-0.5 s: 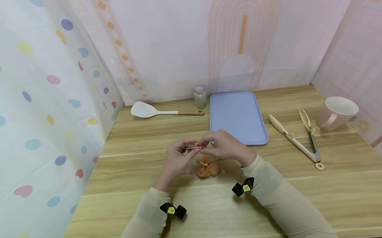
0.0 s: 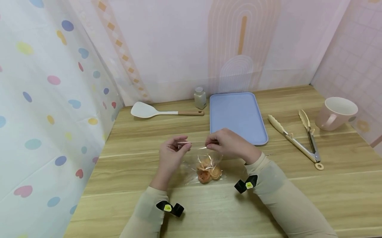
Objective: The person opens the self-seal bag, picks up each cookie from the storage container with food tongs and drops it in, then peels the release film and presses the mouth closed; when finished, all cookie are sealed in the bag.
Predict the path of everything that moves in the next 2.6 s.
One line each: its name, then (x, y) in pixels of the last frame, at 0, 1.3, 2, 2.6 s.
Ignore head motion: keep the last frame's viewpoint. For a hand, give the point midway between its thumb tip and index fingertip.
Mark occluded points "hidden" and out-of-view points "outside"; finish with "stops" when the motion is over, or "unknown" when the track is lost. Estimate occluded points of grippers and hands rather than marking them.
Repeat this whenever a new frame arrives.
left hand: (181, 141) (169, 136) stops
right hand: (198, 147) (204, 139) stops

